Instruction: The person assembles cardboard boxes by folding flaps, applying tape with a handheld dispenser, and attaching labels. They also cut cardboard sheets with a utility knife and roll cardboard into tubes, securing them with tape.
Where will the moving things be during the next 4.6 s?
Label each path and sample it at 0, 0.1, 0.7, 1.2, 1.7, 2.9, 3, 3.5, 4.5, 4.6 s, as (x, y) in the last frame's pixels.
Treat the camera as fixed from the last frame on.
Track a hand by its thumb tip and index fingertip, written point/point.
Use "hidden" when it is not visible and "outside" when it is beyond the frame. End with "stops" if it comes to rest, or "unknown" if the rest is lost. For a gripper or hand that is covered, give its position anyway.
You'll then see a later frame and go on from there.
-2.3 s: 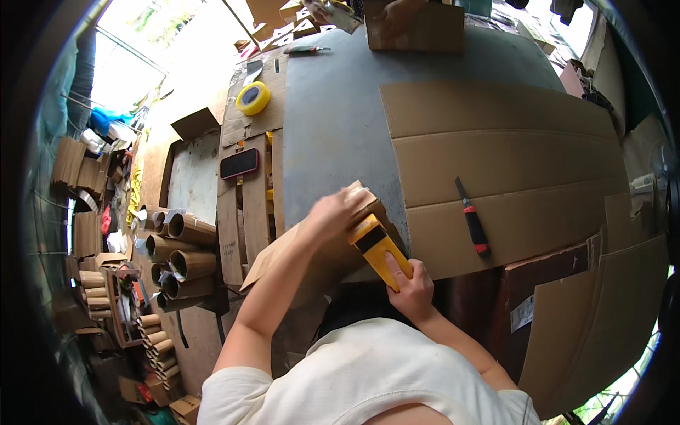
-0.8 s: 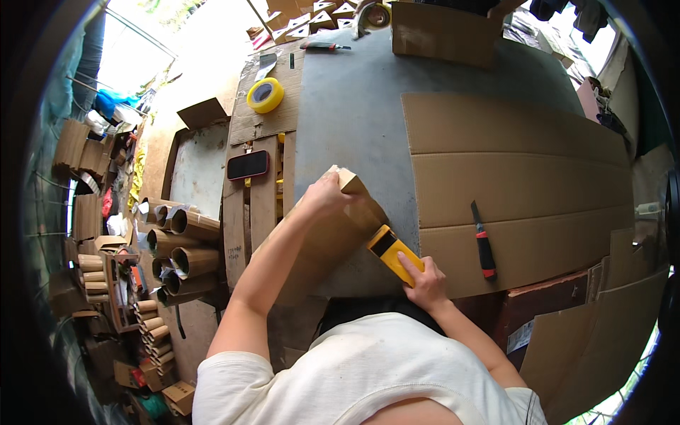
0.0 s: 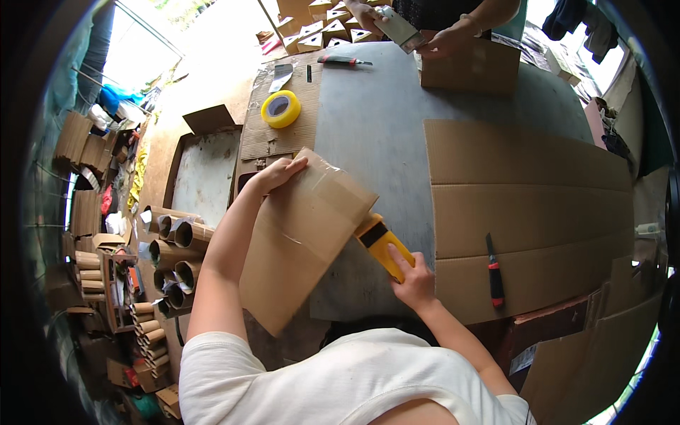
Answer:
triangular cardboard box: (303, 236) (308, 246) (360, 281) (325, 243) (305, 230) (346, 283) (346, 283) (350, 283) (331, 279) (332, 280)
yellow tape dispenser: (385, 246) (400, 255) (419, 288) (426, 307) (355, 229) (437, 281) (448, 276) stops
red and black utility knife: (495, 274) (495, 274) (495, 274) (495, 274) (495, 274) (495, 274) (495, 274) (487, 279) (414, 316) (413, 324)
left hand: (306, 159)/(305, 178) (303, 167)/(304, 183) (399, 239)/(375, 224) (342, 172)/(329, 175) (336, 173)/(322, 158) (309, 267)/(305, 239) (304, 278)/(298, 249) (322, 302)/(357, 277) (324, 289)/(301, 280) (326, 287)/(303, 279)
right hand: (395, 274)/(391, 248) (407, 283)/(406, 256) (422, 309)/(420, 286) (425, 323)/(425, 301) (366, 249)/(360, 224) (450, 280)/(465, 256) (460, 277)/(473, 255) (474, 280)/(475, 279) (404, 292)/(410, 294) (408, 297)/(410, 298)

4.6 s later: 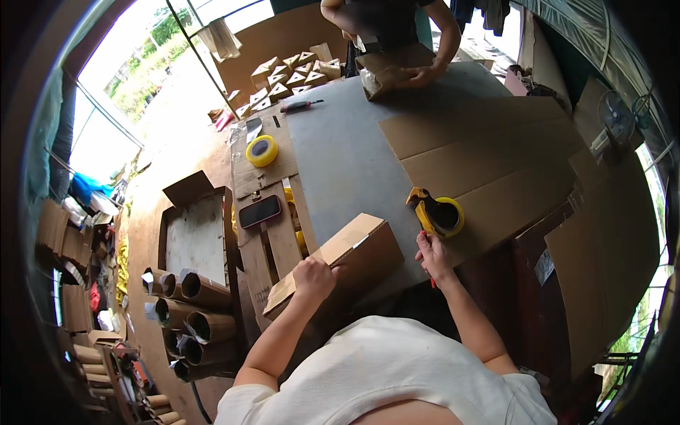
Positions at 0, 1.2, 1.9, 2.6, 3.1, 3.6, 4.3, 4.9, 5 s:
triangular cardboard box: (345, 263) (336, 263) (316, 269) (336, 271) (348, 270) (326, 266) (345, 277) stops
red and black utility knife: (429, 255) hidden (389, 244) (365, 238) (382, 242) (398, 246) (394, 240) (380, 236) (387, 236)
left hand: (343, 266)/(320, 270) (368, 252)/(357, 233) (316, 213)/(317, 226) (358, 260)/(344, 238) (359, 257)/(344, 237) (319, 221)/(309, 216) (365, 255)/(351, 236) (367, 257)/(354, 239) (370, 256)/(357, 238)
right hand: (414, 236)/(416, 245) (411, 255)/(424, 261) (369, 246)/(378, 244) (366, 248)/(378, 252) (429, 247)/(433, 247) (384, 248)/(388, 252) (392, 243)/(399, 247) (382, 243)/(392, 245) (390, 241)/(400, 244)

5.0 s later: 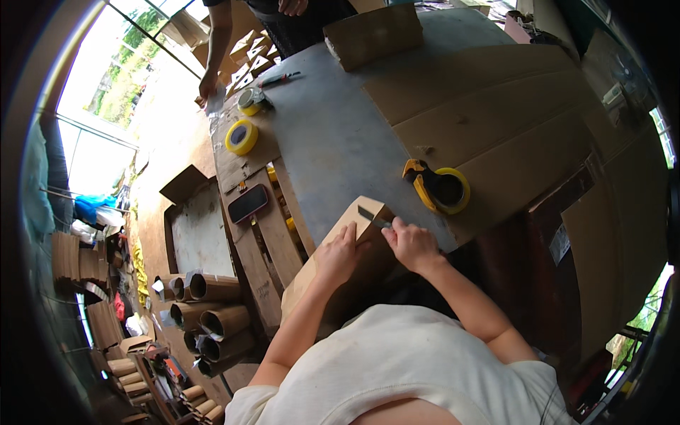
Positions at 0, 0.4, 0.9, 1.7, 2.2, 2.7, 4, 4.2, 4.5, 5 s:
triangular cardboard box: (342, 266) (338, 262) (342, 261) (349, 253) (350, 257) (324, 246) (324, 242) (328, 238) (331, 240) (322, 256)
red and black utility knife: (382, 223) (386, 221) (380, 231) (462, 209) (498, 198) stops
left hand: (367, 243)/(352, 224) (369, 242)/(353, 222) (368, 244)/(354, 224) (365, 243)/(353, 221) (359, 243)/(343, 223) (307, 261)/(282, 234) (272, 239)/(297, 234) (286, 234)/(304, 240) (300, 236)/(302, 250) (294, 178)/(290, 137)
right hand: (387, 227)/(399, 228) (391, 230)/(404, 234) (383, 237)/(397, 241) (470, 217)/(467, 222) (446, 206)/(454, 187) (358, 243)/(364, 229) (367, 234)/(360, 204) (371, 232)/(363, 203) (367, 228)/(353, 204) (352, 219)/(338, 214)

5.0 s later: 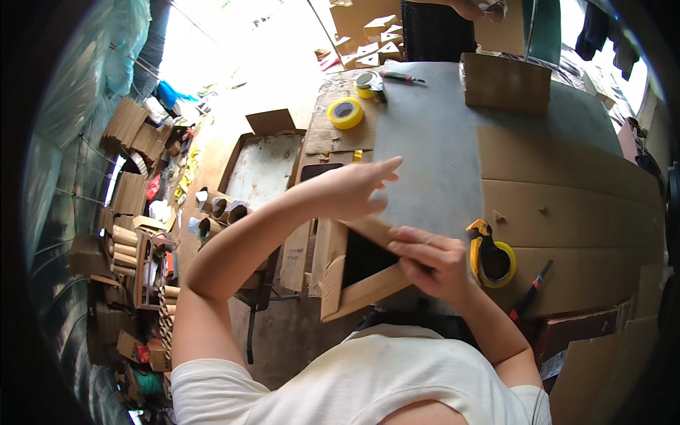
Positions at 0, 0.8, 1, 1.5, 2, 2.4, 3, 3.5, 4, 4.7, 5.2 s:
triangular cardboard box: (367, 266) (380, 259) (380, 259) (380, 259) (380, 259) (380, 259) (377, 265) (379, 264) (346, 245) (317, 262) (363, 241)
yellow tape dispenser: (491, 256) (491, 257) (498, 257) (452, 251) (444, 261) (408, 311) (426, 308) (420, 310) (462, 340) (349, 333) (354, 325)
left hand: (381, 191)/(396, 152) (418, 174)/(432, 164) (433, 180)/(444, 170) (428, 135)/(474, 189) (446, 168)/(460, 185) (424, 181)/(415, 183) (436, 230)/(405, 220) (429, 242)/(395, 220) (329, 177)/(314, 189) (360, 154)/(362, 160) (381, 191)/(373, 187)
right hand: (409, 254)/(401, 245) (468, 274)/(486, 268) (478, 276)/(495, 274) (464, 325)/(482, 282) (427, 315)/(462, 283) (406, 351)/(420, 322) (416, 342)/(439, 322) (417, 322)/(413, 297) (460, 361)/(483, 338) (341, 355)/(352, 352) (343, 351)/(348, 342)

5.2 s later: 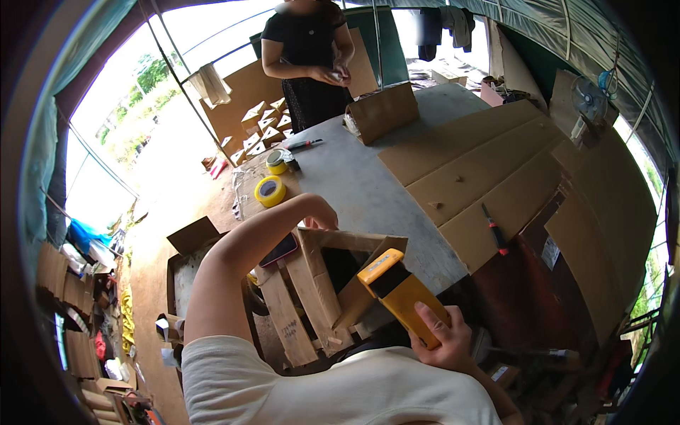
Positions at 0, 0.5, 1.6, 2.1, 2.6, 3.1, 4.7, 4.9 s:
triangular cardboard box: (345, 274) (359, 271) (366, 272) (366, 272) (369, 274) (370, 275) (358, 294) (361, 295)
yellow tape dispenser: (406, 297) (402, 306) (440, 267) (428, 293) (426, 301) (416, 305) (419, 241) (419, 241)
left hand: (335, 228)/(324, 233) (376, 250)/(360, 235) (390, 200)/(398, 222) (362, 193)/(361, 195) (395, 239)/(356, 241) (400, 252)/(367, 243) (349, 267)/(338, 251) (347, 266)/(335, 252)
right hand: (411, 336)/(416, 306) (422, 333)/(418, 303) (456, 309)/(477, 269) (432, 332)/(442, 304) (441, 334)/(448, 306) (420, 324)/(410, 307) (527, 260)/(539, 243) (532, 268)/(545, 252)

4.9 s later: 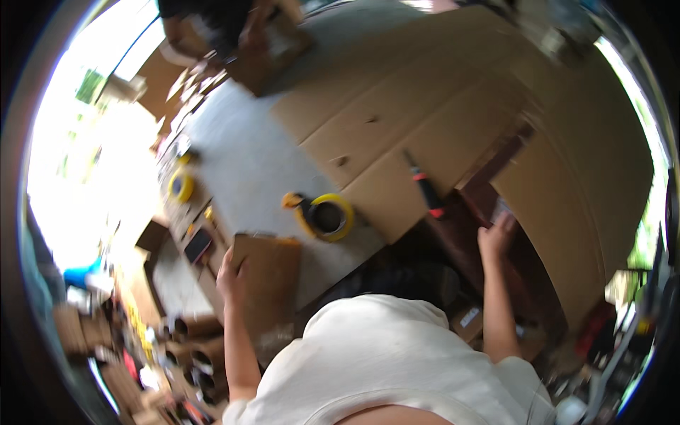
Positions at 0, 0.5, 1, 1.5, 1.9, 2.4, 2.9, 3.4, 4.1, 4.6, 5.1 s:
triangular cardboard box: (266, 287) (248, 288) (248, 288) (248, 288) (248, 288) (248, 288) (248, 288) (248, 288) (248, 288) (254, 284) (264, 278)
white shipping label: (503, 215) (307, 268) (251, 298) (239, 286) (237, 288) (237, 288) (221, 294) (256, 287) (274, 310) (259, 321) (260, 313)
left hand: (244, 262)/(230, 249) (245, 274)/(256, 266) (248, 300)/(244, 294) (260, 305)/(250, 296) (257, 307)/(250, 300) (253, 306)/(246, 300) (203, 299)/(207, 294) (262, 307)/(245, 301) (257, 343)/(233, 329) (247, 320)/(234, 309) (259, 309)/(234, 296)
right hand: (486, 229)/(504, 210) (342, 258)/(327, 262) (285, 280)/(282, 274) (258, 297)/(259, 296) (262, 300)/(261, 300) (258, 302)/(257, 300) (355, 272)/(356, 271) (291, 283)/(291, 288) (294, 297)/(290, 289) (275, 313)/(274, 304) (271, 306)/(273, 297)

